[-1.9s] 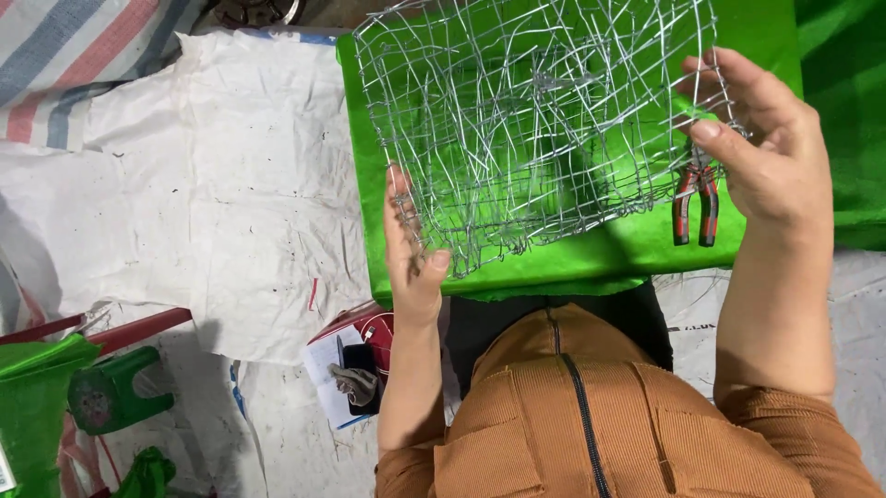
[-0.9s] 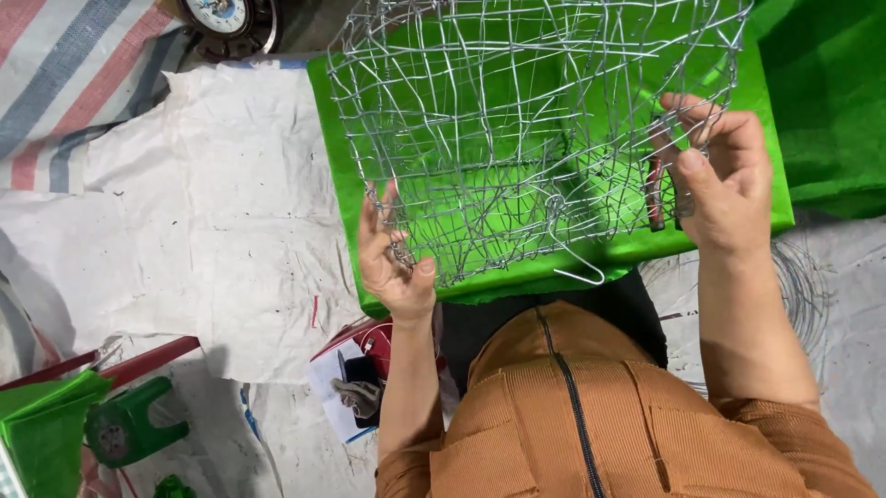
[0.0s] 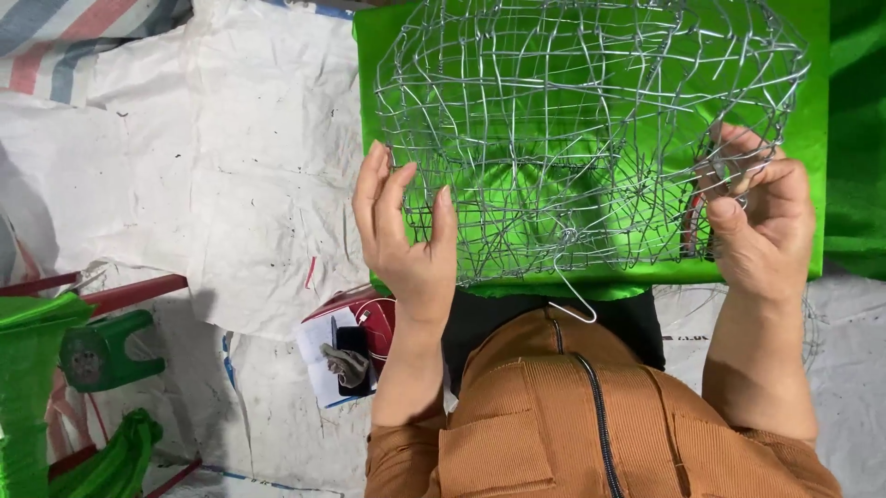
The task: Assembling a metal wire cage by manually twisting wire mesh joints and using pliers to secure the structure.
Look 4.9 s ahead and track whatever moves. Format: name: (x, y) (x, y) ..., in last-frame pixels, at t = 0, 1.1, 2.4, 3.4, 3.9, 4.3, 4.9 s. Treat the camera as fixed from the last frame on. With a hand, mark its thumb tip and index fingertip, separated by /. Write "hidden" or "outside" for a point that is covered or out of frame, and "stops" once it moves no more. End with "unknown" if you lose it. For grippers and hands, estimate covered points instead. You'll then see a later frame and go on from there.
wire mesh cage: (574, 138) (579, 130) stops
left hand: (435, 186)/(413, 165) (454, 197)/(429, 161) (429, 154)/(404, 115) (411, 151)/(403, 142) (443, 129)/(446, 132) (444, 128)/(442, 142) (431, 122)/(432, 135)

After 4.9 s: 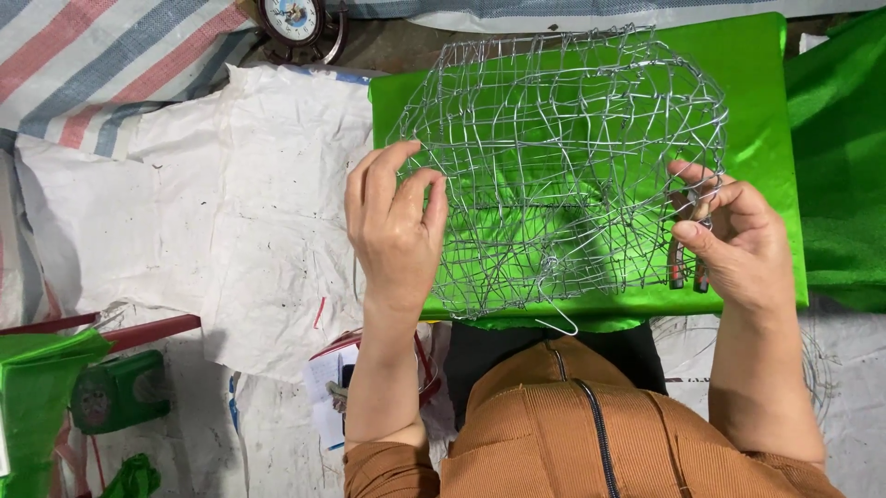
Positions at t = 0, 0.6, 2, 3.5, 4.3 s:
left hand: (433, 167)/(433, 178) (442, 168)/(442, 174) (490, 190)/(491, 160) (543, 264)/(542, 227) (541, 261)/(542, 229)
right hand: (679, 227)/(703, 215) (684, 220)/(708, 206) (689, 226)/(702, 203) (703, 153)/(675, 160) (690, 145)/(697, 159)

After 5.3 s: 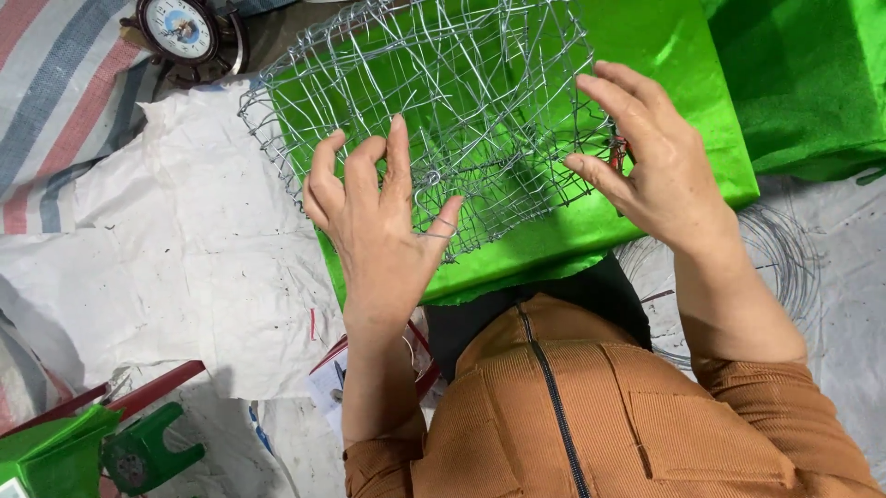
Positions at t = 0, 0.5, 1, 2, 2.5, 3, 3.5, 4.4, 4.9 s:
wire mesh cage: (429, 111) (424, 98) (419, 83) (423, 74) (412, 61) (417, 76) (428, 90) (436, 159) (437, 150)
left hand: (461, 192)/(397, 121) (453, 173)/(390, 105) (451, 155)/(385, 88) (426, 85)/(369, 13) (362, 100)/(262, 42) (318, 183)/(309, 153) (320, 182)/(298, 139) (380, 289)/(335, 237) (394, 286)/(343, 237)
right hand: (566, 161)/(585, 79) (529, 154)/(535, 123) (515, 139)/(524, 112) (518, 130)/(525, 93) (505, 102)/(517, 63) (595, 64)/(587, 25) (619, 58)/(598, 13) (623, 156)/(605, 91) (608, 157)/(602, 98)

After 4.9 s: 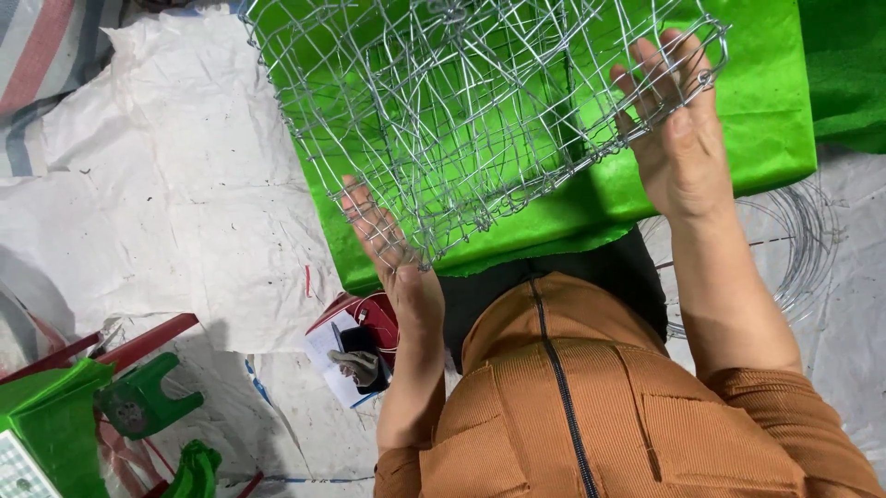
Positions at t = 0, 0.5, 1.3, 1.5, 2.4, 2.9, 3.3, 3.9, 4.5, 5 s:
wire mesh cage: (464, 97) (465, 84) (458, 86) (454, 84) (458, 88) (457, 82) (463, 86) (467, 78) (457, 78) (449, 86)
left hand: (406, 263)/(344, 201) (393, 262)/(345, 206) (576, 250)/(574, 240) (571, 189)/(572, 189) (556, 173)/(561, 177) (555, 171)/(559, 175) (557, 169)/(559, 177) (556, 167)/(561, 175) stops
right hand: (678, 115)/(674, 37) (658, 126)/(662, 47) (596, 159)/(599, 146) (591, 150)/(594, 144) (570, 152)/(566, 147) (573, 156)/(563, 148) (578, 164)/(582, 158) (574, 164)/(579, 160) (604, 143)/(603, 130) (496, 70)/(495, 35)

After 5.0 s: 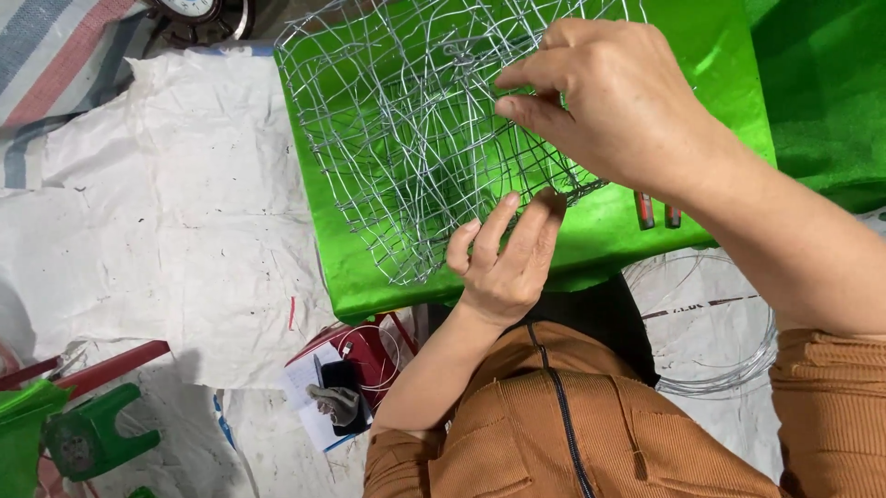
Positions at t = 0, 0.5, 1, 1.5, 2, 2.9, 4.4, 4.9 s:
right hand: (499, 107)/(499, 78) (486, 86)/(527, 133) (485, 88)/(530, 109) (487, 95)/(533, 116) (492, 103)/(501, 120) (558, 65)/(557, 44) (574, 61)/(577, 60) (593, 53)/(585, 55)

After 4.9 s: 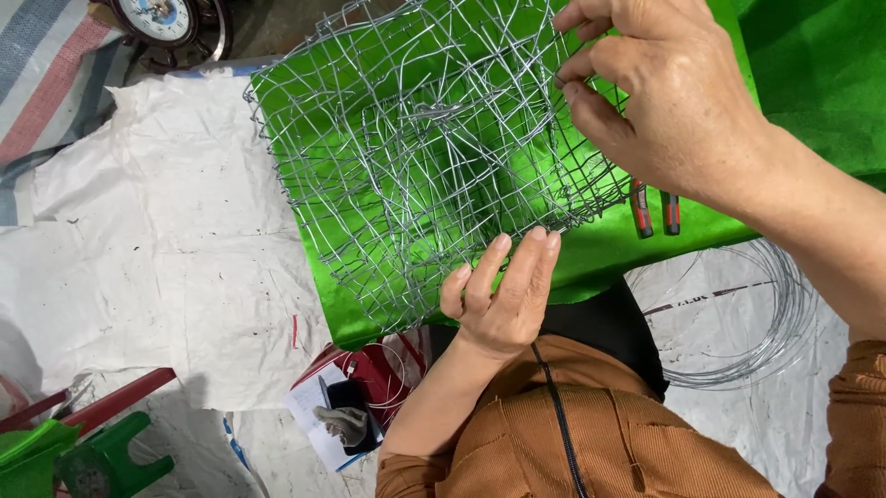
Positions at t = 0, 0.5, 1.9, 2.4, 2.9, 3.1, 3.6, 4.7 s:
wire mesh cage: (440, 149) (440, 147) (442, 148) (452, 156) (455, 162) (450, 158) (434, 157) (436, 156)
left hand: (551, 232)/(554, 240) (547, 229)/(552, 239) (550, 230)/(554, 241) (426, 353)/(385, 357) (417, 333)/(339, 294) (400, 336)/(331, 286) (342, 291)/(285, 268) (366, 361)/(326, 286)
right hand: (576, 82)/(567, 85) (580, 76)/(568, 79) (574, 187)/(581, 151) (664, 200)/(705, 130) (657, 193)/(675, 113) (637, 203)/(659, 115) (632, 261)/(664, 141) (674, 140)/(668, 83)

